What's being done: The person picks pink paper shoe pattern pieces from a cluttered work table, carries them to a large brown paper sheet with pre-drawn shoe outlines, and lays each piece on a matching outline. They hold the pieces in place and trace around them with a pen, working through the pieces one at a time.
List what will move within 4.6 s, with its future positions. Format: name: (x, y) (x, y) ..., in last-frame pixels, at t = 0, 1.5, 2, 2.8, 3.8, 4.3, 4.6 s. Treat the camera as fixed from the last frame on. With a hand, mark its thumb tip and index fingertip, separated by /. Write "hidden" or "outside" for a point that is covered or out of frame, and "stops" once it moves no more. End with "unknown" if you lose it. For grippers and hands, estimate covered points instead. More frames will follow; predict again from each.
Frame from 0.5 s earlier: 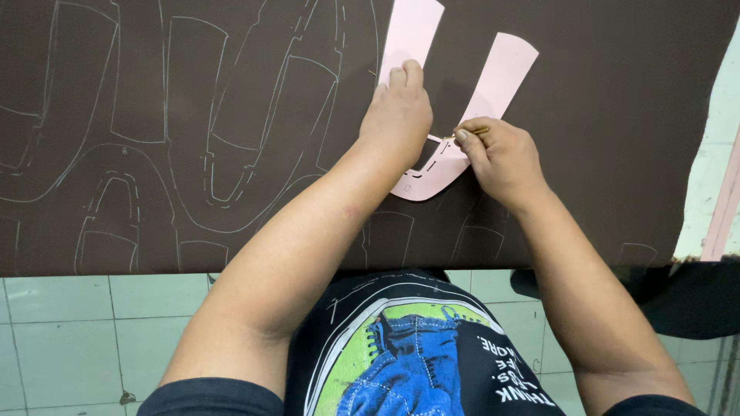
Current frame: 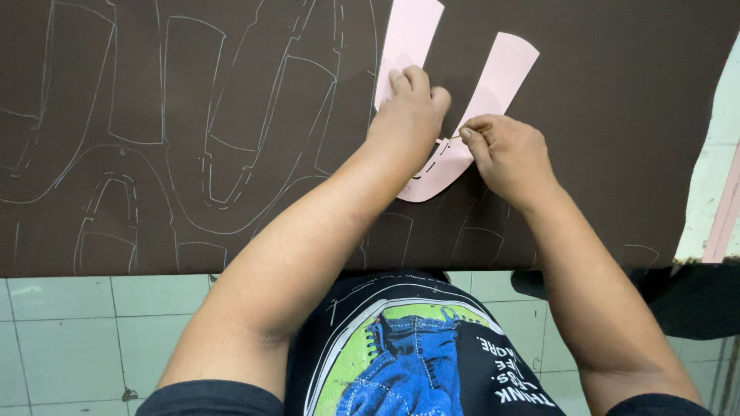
thin gold pen: (458, 136) (552, 61) (444, 197) (419, 137) (416, 150) (418, 178) (428, 178)
left hand: (416, 126)/(425, 92) (439, 139)/(464, 122) (423, 135)/(462, 122) (389, 119)/(406, 89) (391, 158)/(402, 105) stops
right hand: (464, 131)/(467, 131) (553, 62)/(546, 64) (444, 209)/(444, 202) (413, 141)/(412, 136) (419, 154)/(417, 150) (418, 182)/(416, 176) (429, 185)/(427, 179)

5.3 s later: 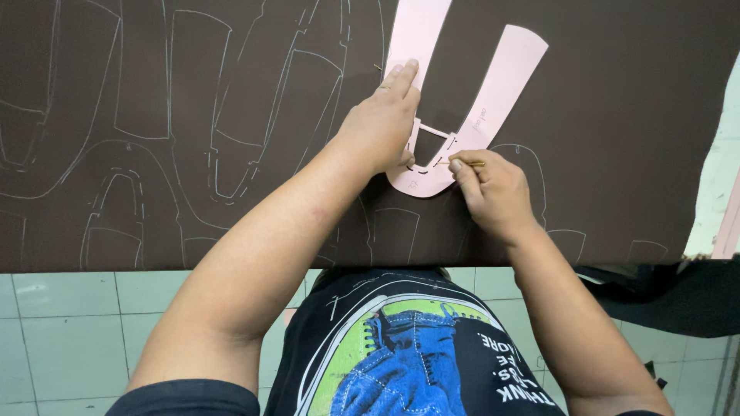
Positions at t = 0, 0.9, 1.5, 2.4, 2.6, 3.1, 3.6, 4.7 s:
pink U-shaped paper pattern: (466, 142) (466, 142) (466, 142) (466, 142) (466, 142) (479, 142) (586, 30) (576, 22)
thin gold pen: (458, 163) (477, 135) (477, 146) (412, 128) (457, 124) (516, 137) (586, 99) (578, 80)
left hand: (405, 165)/(410, 97) (402, 164)/(406, 98) (403, 165)/(407, 97) (399, 155)/(403, 100) (397, 160)/(399, 100) (416, 109)/(415, 93) (417, 71)/(426, 36) (415, 115)/(409, 94)
right hand: (454, 167)/(454, 162) (473, 134)/(474, 132) (473, 144)/(473, 142) (417, 130)/(416, 126) (466, 115)/(456, 122) (517, 142)/(499, 136) (559, 104)/(549, 103) (543, 91)/(554, 88)

